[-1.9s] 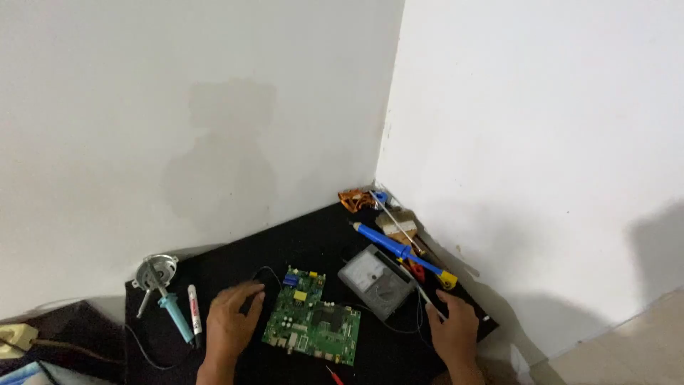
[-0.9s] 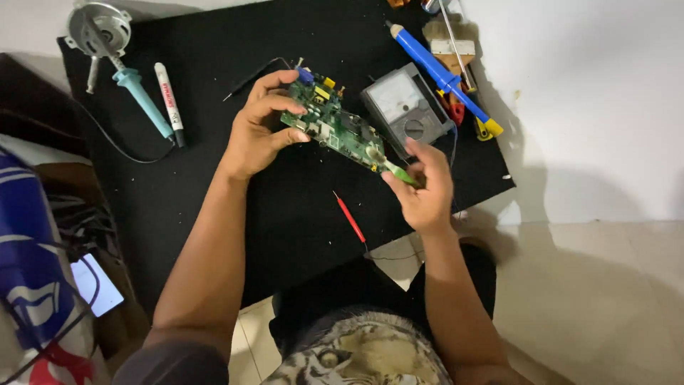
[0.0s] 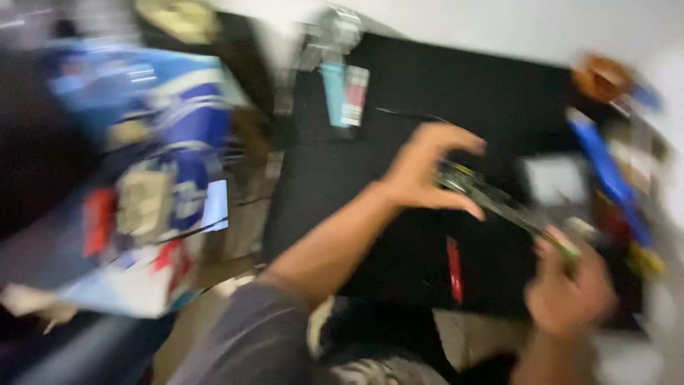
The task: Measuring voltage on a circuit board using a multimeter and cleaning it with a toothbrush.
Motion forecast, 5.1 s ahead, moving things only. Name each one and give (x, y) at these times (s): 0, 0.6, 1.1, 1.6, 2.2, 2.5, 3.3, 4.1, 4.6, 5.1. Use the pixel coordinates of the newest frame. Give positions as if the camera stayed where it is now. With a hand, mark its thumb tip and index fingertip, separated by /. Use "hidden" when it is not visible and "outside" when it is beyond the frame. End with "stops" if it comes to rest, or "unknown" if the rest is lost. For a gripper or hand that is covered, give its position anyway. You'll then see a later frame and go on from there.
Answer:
green circuit board: (489, 199) (499, 214) (494, 201) (496, 200) (497, 193) (495, 192) (497, 189) (499, 189) (491, 185) (492, 188)
white and green toothbrush: (566, 244) (587, 258) (537, 255) (533, 245) (523, 234) (519, 234) (569, 233) (538, 230) (540, 228) (535, 240)
left hand: (476, 214)/(478, 152) (470, 204)/(484, 189) (462, 205)/(475, 185) (475, 200)/(480, 183) (476, 194)/(480, 180) (478, 195)/(479, 183) (476, 194)/(476, 179) stops
right hand: (547, 239)/(554, 237) (591, 242)/(574, 239) (531, 277)/(550, 262) (526, 265)/(532, 254) (525, 258)/(524, 253) (513, 255)/(517, 249) (549, 258)/(557, 246) (528, 256)/(537, 242) (533, 256)/(540, 240) (536, 262)/(545, 252)

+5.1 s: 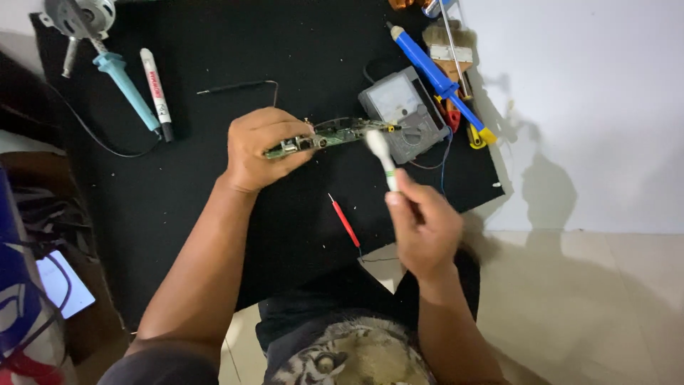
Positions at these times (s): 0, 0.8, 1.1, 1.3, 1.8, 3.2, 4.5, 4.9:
green circuit board: (333, 136) (328, 147) (327, 149) stops
white and green toothbrush: (389, 169) (419, 181) (383, 175) (394, 177) (394, 179) (407, 183) (411, 181) (426, 183)
right hand: (397, 189)/(400, 177) (425, 193)/(428, 182) (399, 190)/(399, 177) (407, 189)/(406, 178) (405, 191)/(403, 180) (419, 193)/(420, 183) (420, 193)/(421, 182) (437, 194)/(438, 183)

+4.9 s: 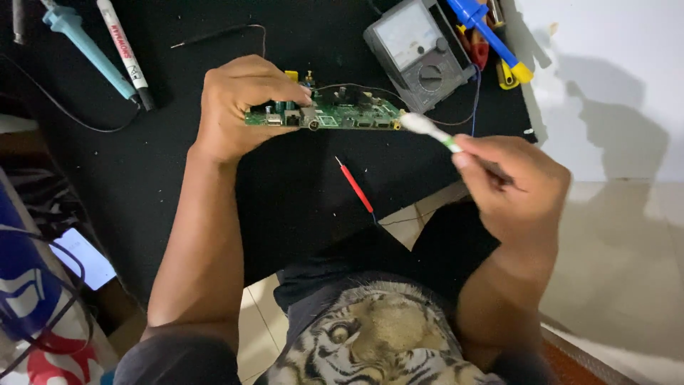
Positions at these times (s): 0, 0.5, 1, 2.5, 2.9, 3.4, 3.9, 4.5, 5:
green circuit board: (327, 111) (326, 109) (326, 110) (341, 110) (337, 114) stops
white and green toothbrush: (447, 140) (458, 144) (421, 151) (362, 148) (379, 144) (367, 152) (365, 154) (366, 161) (357, 169)
right hand: (461, 152)/(462, 140) (469, 153)/(474, 142) (434, 160)/(435, 148) (378, 165)/(375, 152) (399, 160)/(399, 147) (383, 168)/(382, 157) (383, 167)/(382, 154) (383, 169)/(380, 160) (379, 174)/(376, 164)

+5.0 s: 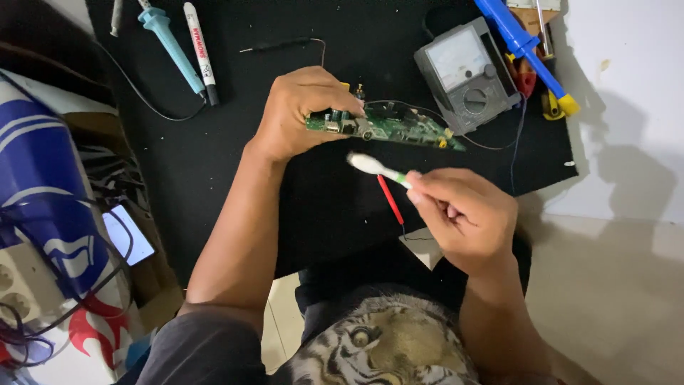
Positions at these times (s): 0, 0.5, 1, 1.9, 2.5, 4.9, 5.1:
green circuit board: (385, 126) (383, 128) (385, 126) (383, 110) (383, 113) (395, 99) (401, 100)
white and green toothbrush: (398, 176) (407, 166) (415, 162) (414, 161) (407, 155) (405, 127) (409, 141)
left hand: (364, 123)/(362, 112) (368, 126)/(363, 114) (366, 120)/(363, 114) (364, 110)/(363, 101) (354, 112)/(357, 104) (368, 110)/(371, 92) (372, 111)/(375, 98)
right hand: (419, 183)/(417, 173) (422, 179)/(422, 169) (420, 182)/(422, 169) (426, 176)/(428, 161) (417, 173)/(423, 166) (413, 157)/(410, 144) (409, 169)/(413, 159)

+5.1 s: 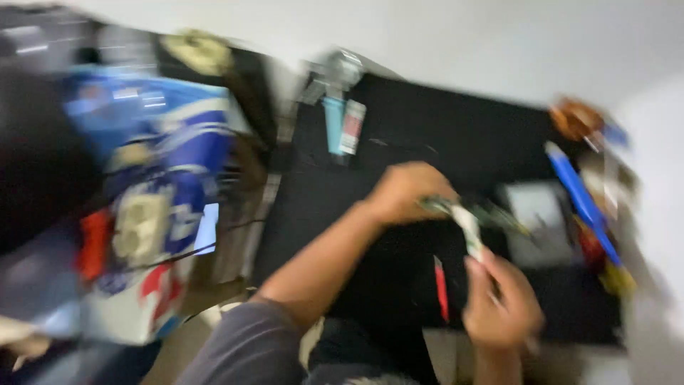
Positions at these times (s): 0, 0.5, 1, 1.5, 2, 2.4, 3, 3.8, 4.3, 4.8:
white and green toothbrush: (474, 244) (465, 243) (487, 246) (467, 249) (481, 259) (479, 248) (469, 247) (476, 246) (480, 243) (485, 245)
left hand: (449, 211)/(455, 203) (455, 211)/(457, 198) (461, 210)/(462, 189) (459, 208)/(461, 200) (461, 207)/(463, 198) (458, 212)/(461, 201) (461, 210)/(463, 200) (461, 215)/(460, 200) (467, 213)/(463, 196) (466, 212)/(465, 199)
right hand: (467, 266)/(473, 259) (469, 258)/(470, 251) (494, 260)/(492, 257) (478, 267)/(478, 260) (483, 270)/(488, 265) (490, 264)/(486, 262) (481, 264)/(478, 262) (481, 264)/(480, 260) (483, 262)/(481, 259) (493, 265)/(494, 261)

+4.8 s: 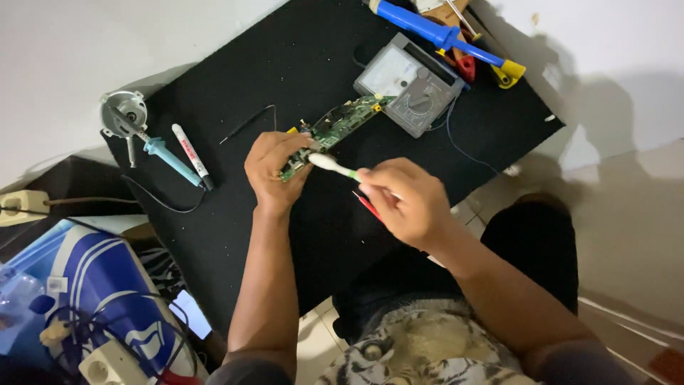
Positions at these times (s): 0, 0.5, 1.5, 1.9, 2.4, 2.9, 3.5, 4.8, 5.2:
green circuit board: (333, 130) (308, 124) (205, 116) (217, 115) (248, 109) (226, 122) (210, 130) (297, 147) (292, 158)
white and green toothbrush: (348, 172) (401, 132) (358, 162) (385, 133) (457, 69) (390, 47) (393, 50) hidden hidden
left hand: (320, 153)/(312, 142) (301, 138)/(288, 140) (159, 160)/(191, 121) (162, 152)/(191, 110) (185, 135)/(220, 108) (161, 152)/(188, 111) (150, 164)/(168, 121) (249, 131)/(234, 106) (280, 141)/(259, 130)
right hand: (365, 185)/(361, 182) (405, 158)/(407, 146) (370, 180)/(369, 160) (403, 159)/(406, 141) (474, 88)/(480, 76) (408, 79)/(406, 66) (363, 178)/(343, 169) (509, 175)/(498, 170) (464, 193)/(443, 184)

